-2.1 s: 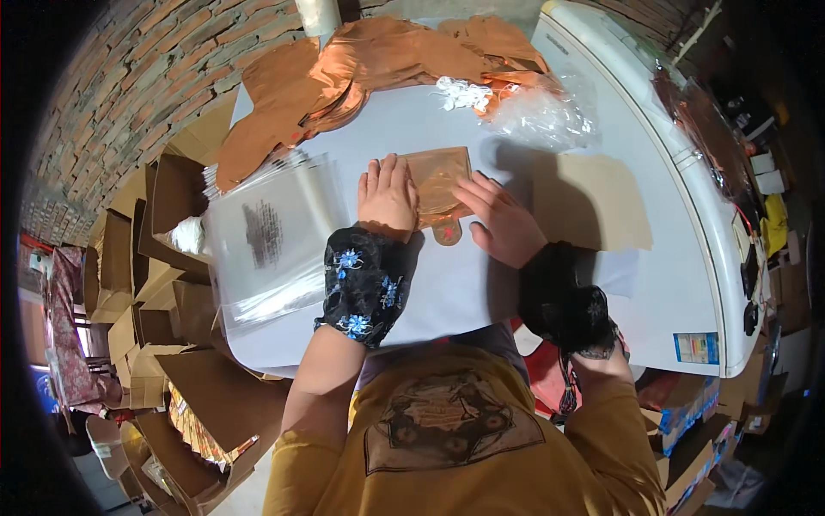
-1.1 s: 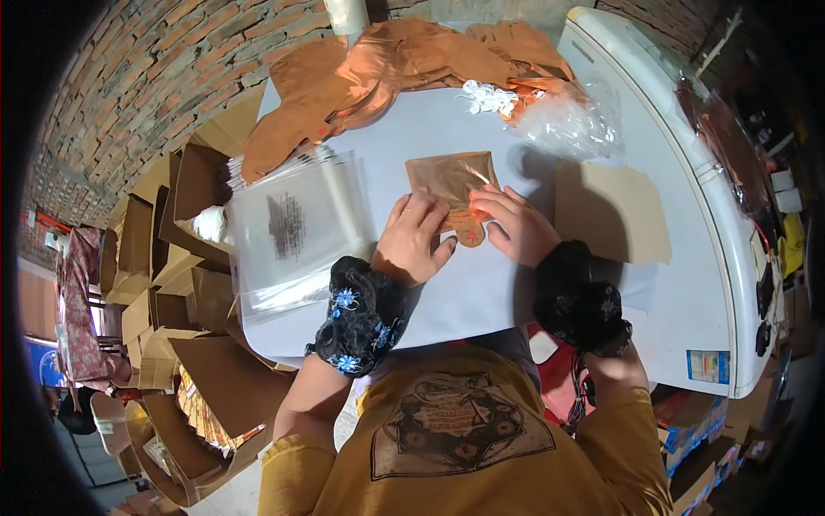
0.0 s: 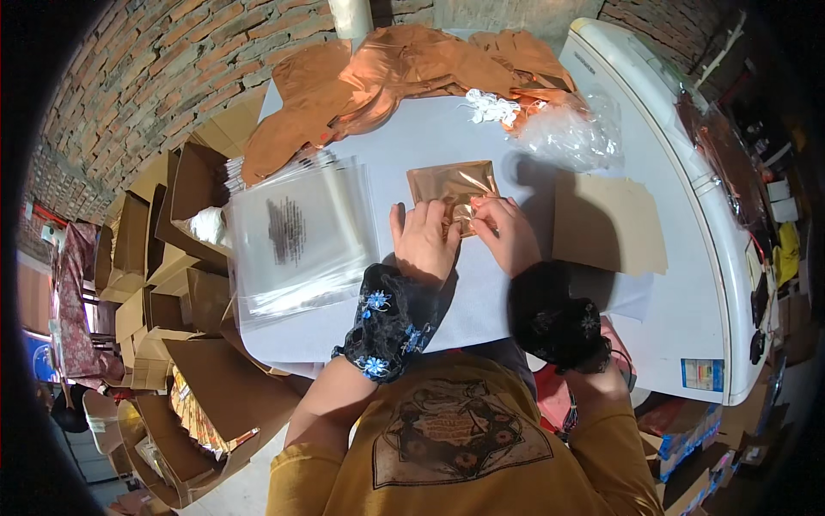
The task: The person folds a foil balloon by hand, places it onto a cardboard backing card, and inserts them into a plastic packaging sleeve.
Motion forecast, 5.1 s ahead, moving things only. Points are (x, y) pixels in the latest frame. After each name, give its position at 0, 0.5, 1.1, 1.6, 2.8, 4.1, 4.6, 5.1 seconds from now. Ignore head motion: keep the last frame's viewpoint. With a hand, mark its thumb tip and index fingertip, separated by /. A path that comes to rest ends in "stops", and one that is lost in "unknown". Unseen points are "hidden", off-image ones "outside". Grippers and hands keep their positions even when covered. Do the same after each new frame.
left hand: (455, 223)/(447, 211) (457, 226)/(452, 217) (455, 244)/(452, 229) (440, 240)/(443, 225) (428, 236)/(439, 217) (472, 237)/(475, 207) (472, 243)/(487, 215) (474, 243)/(482, 209)
right hand: (475, 222)/(482, 215) (474, 222)/(477, 216) (473, 225)/(481, 214) (473, 225)/(474, 214) (459, 241)/(467, 218) (488, 164)/(494, 174) (479, 164)/(490, 169) (483, 160)/(490, 159)

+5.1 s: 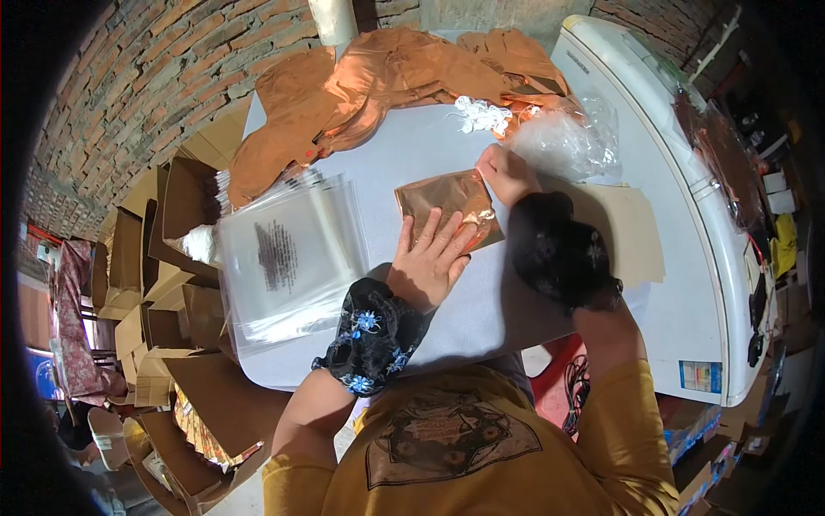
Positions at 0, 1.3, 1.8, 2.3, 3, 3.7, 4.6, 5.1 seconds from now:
left hand: (466, 261)/(472, 226) (462, 260)/(456, 220) (464, 260)/(455, 218) (463, 258)/(450, 220) (406, 227)/(397, 201) (393, 199)/(391, 173) (452, 238)/(441, 201) (450, 252)/(431, 217)
right hand: (472, 172)/(480, 169) (473, 201)/(466, 176) (469, 209)/(462, 195) (454, 218)/(453, 193) stops

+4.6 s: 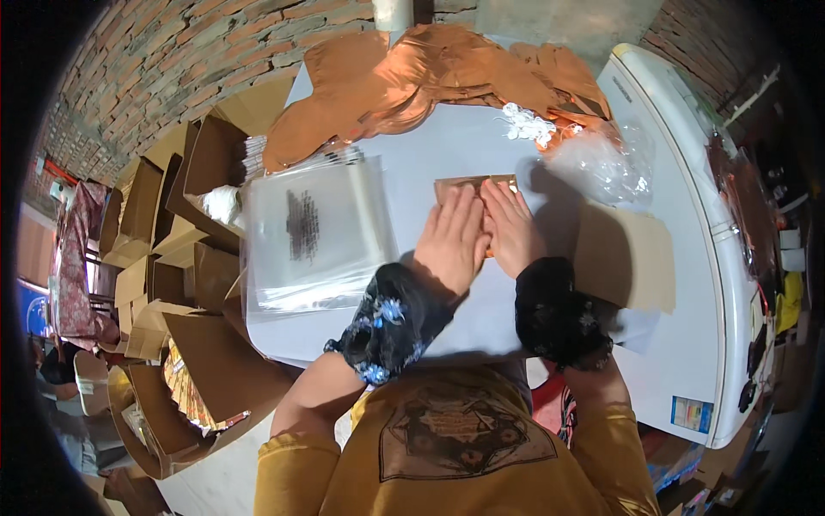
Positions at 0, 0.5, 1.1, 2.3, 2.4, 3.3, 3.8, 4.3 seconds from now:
folded copper foil balloon: (478, 214) (475, 212) (478, 211) (481, 210) (481, 209) (487, 203) (509, 215) (506, 242)
left hand: (484, 237)/(479, 199) (478, 250)/(466, 213) (475, 249)/(477, 216) (454, 264)/(455, 251) (452, 263)/(453, 250) (464, 229)/(463, 212) (463, 178)/(497, 180) (480, 218)/(488, 221)
right hand: (490, 218)/(485, 189) (489, 217)/(487, 188) (498, 211)/(495, 184) (499, 251)/(496, 233) (498, 250)/(496, 233) (491, 242)/(496, 221) (546, 231)/(538, 234) (536, 261)/(528, 260)

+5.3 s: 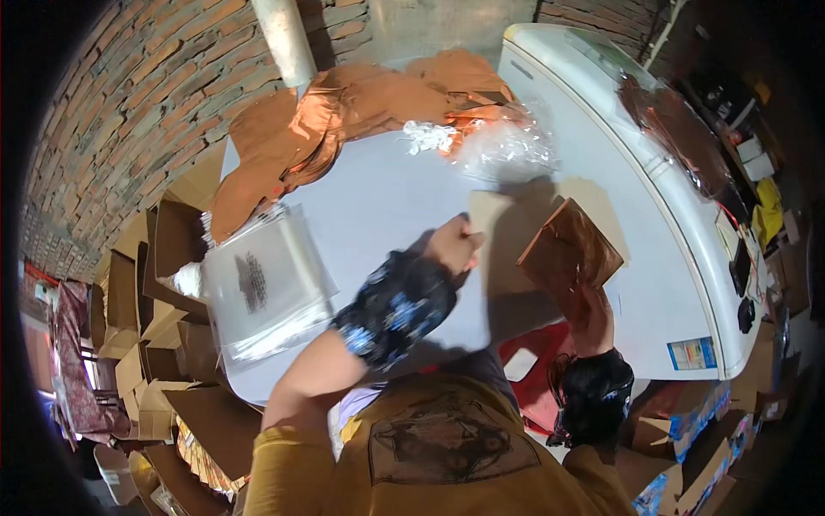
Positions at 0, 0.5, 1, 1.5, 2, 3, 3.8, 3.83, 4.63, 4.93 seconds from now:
folded copper foil balloon: (571, 255) (475, 263) (473, 259) (467, 262) (466, 264) (450, 268) (449, 263) (451, 262) (436, 258) (437, 257)
tan cardboard backing card: (528, 243) (424, 263) (424, 263) (424, 263) (426, 284) (427, 283) (433, 268) (435, 267) (427, 259) (426, 260)
small white plastic piece: hidden hidden (393, 166) (401, 211) hidden hidden hidden hidden hidden hidden
left hand: (474, 236)/(465, 239) (401, 186)/(384, 180) (391, 174)/(390, 170) (408, 246)/(408, 238) (392, 248)/(405, 231) (428, 233)/(417, 227) (419, 253)/(423, 232) (419, 252)/(423, 232) (399, 247)/(401, 224) (402, 251)/(402, 224)
right hand: (584, 286)/(580, 270) (504, 283)/(496, 270) (504, 277)/(495, 265) (490, 281)/(484, 273) (489, 282)/(487, 271) (468, 289)/(467, 288) (473, 283)/(467, 282) (474, 281)/(467, 281) (466, 271)/(476, 249) (467, 272)/(466, 243)

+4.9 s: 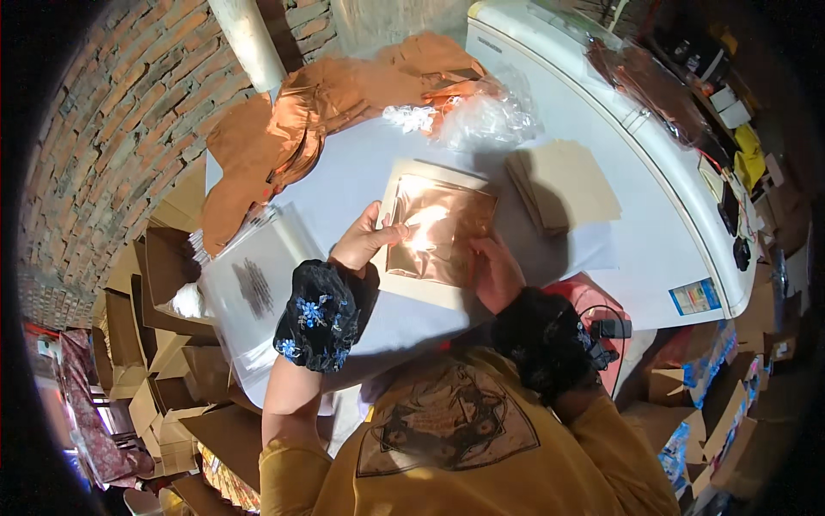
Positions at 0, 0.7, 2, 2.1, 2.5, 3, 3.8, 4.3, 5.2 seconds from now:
folded copper foil balloon: (440, 231) (440, 235) (536, 211) (547, 214) (550, 224) (522, 280) (511, 322) (503, 297) (499, 274)
tan cardboard backing card: (431, 235) (433, 242) (521, 226) (534, 227) (538, 240) (508, 290) (501, 329) (492, 307) (491, 284)
clear printed plastic sleeve: (256, 290) (256, 290) (405, 258) (403, 257) (413, 263) (413, 238) stops
left hand: (405, 230)/(401, 204) (406, 233)/(406, 218) (396, 280)/(391, 245) (402, 279)/(400, 237) (449, 293)/(419, 271) (436, 285)/(423, 262) (432, 280)/(428, 265) (428, 279)/(423, 277) (428, 290)/(431, 277)
right hand: (472, 241)/(466, 215) (470, 250)/(465, 239) (557, 251)/(551, 231) (570, 251)/(563, 232) (574, 260)/(564, 244) (549, 296)/(540, 282) (542, 323)/(527, 298) (532, 311)/(522, 283) (528, 286)/(525, 267)

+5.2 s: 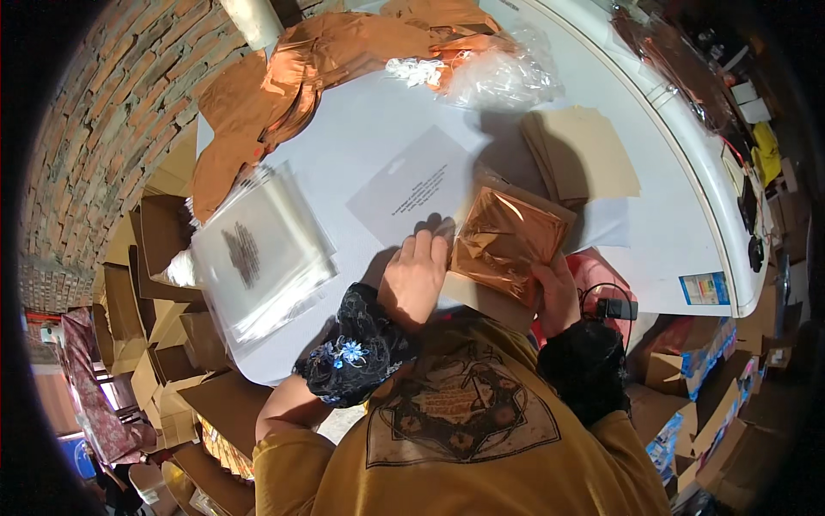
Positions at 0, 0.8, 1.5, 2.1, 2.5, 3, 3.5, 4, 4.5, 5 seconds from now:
folded copper foil balloon: (508, 244) (510, 248) (509, 240) (505, 230) (509, 236) (516, 236) (521, 236) (518, 238) (518, 234) (507, 217)
tan cardboard backing card: (498, 253) (500, 256) (500, 251) (495, 241) (498, 245) (504, 246) (508, 246) (505, 247) (506, 244) (497, 226)
clear printed plastic sleeve: (416, 196) (421, 190) (418, 186) (419, 174) (425, 173) (430, 175) (439, 168) (434, 180) (433, 179) (434, 173)
left hand: (430, 257)/(433, 243) (426, 251)/(421, 249) (416, 264)/(419, 245) (412, 250)/(414, 233) (413, 251)/(415, 230) (421, 252)/(423, 239) (407, 224)/(419, 194) (411, 246)/(420, 222) (452, 230)/(458, 210) (431, 193)/(419, 157)
right hand: (538, 258)/(536, 238) (537, 269)/(533, 256) (533, 258)/(527, 248) (529, 252)/(525, 240) (533, 256)/(533, 244) (539, 256)/(537, 243) (539, 264)/(539, 248) (538, 263)/(542, 245) (537, 256)/(541, 236) (528, 239)/(529, 220)

